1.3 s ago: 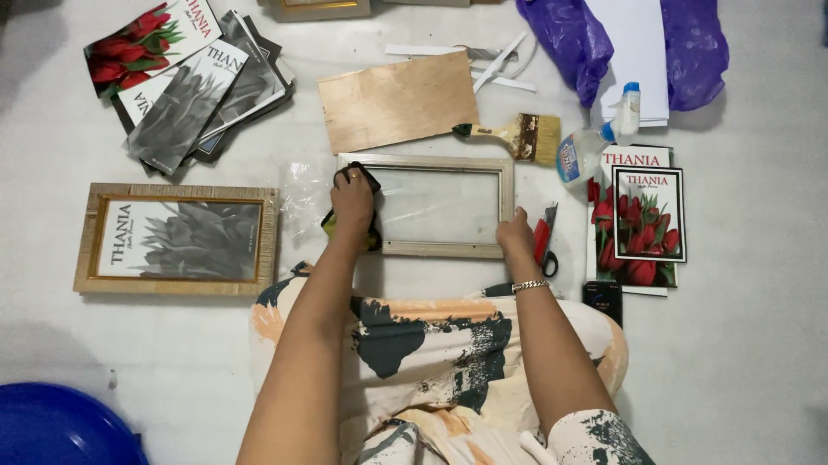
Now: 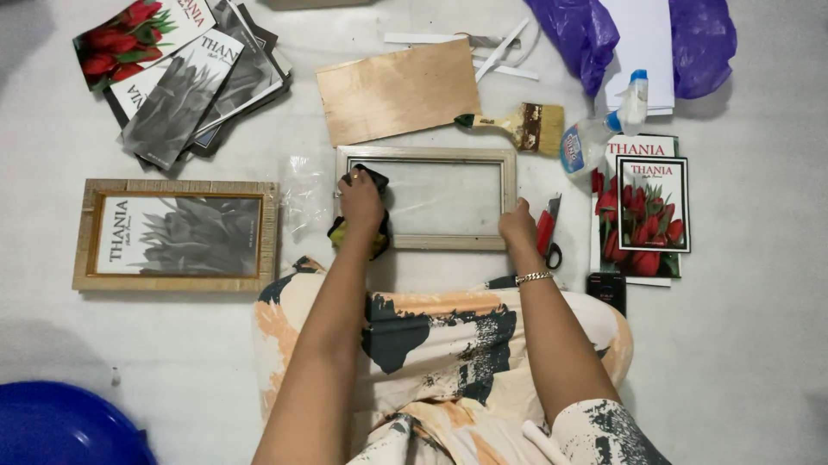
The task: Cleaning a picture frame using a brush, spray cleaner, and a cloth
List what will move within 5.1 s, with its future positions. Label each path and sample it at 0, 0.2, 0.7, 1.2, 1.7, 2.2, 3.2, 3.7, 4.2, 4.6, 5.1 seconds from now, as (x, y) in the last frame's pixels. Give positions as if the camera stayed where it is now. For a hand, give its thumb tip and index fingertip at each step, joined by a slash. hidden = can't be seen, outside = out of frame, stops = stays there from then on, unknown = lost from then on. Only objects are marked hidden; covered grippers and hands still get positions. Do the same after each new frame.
yellow and black cleaning cloth: (365, 216) (398, 224) (375, 218) (410, 217) (376, 217) (390, 212) (350, 216) (364, 217) (388, 194) (414, 204) (436, 212)
left hand: (367, 196)/(362, 174) (430, 192)/(427, 181) (402, 195)/(405, 192) (453, 196)/(457, 195) (403, 196)/(410, 197) (435, 202)/(435, 204) (379, 183)/(380, 178) (401, 188)/(402, 183) (428, 160)/(430, 153) (462, 196)/(470, 190) (480, 224)/(486, 221)

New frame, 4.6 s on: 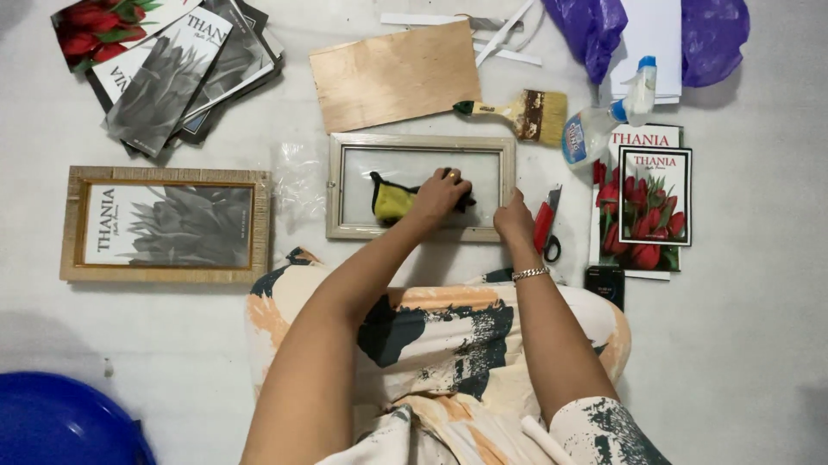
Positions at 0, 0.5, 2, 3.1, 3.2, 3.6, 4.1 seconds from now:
yellow and black cleaning cloth: (409, 199) (431, 208) (432, 203) (442, 204) (463, 219) (498, 177) (560, 173)
left hand: (458, 191)/(467, 186) (476, 221)/(482, 218) (481, 221)/(491, 209) (480, 196)/(492, 185) (485, 200)/(486, 184) (459, 157)/(458, 149) (347, 178)/(340, 172)
right hand: (504, 209)/(514, 189) (506, 209)/(515, 190) (510, 207)/(520, 189) (512, 205)/(519, 186) (507, 198)/(512, 184) (501, 186)/(522, 149) (565, 173)/(592, 137)

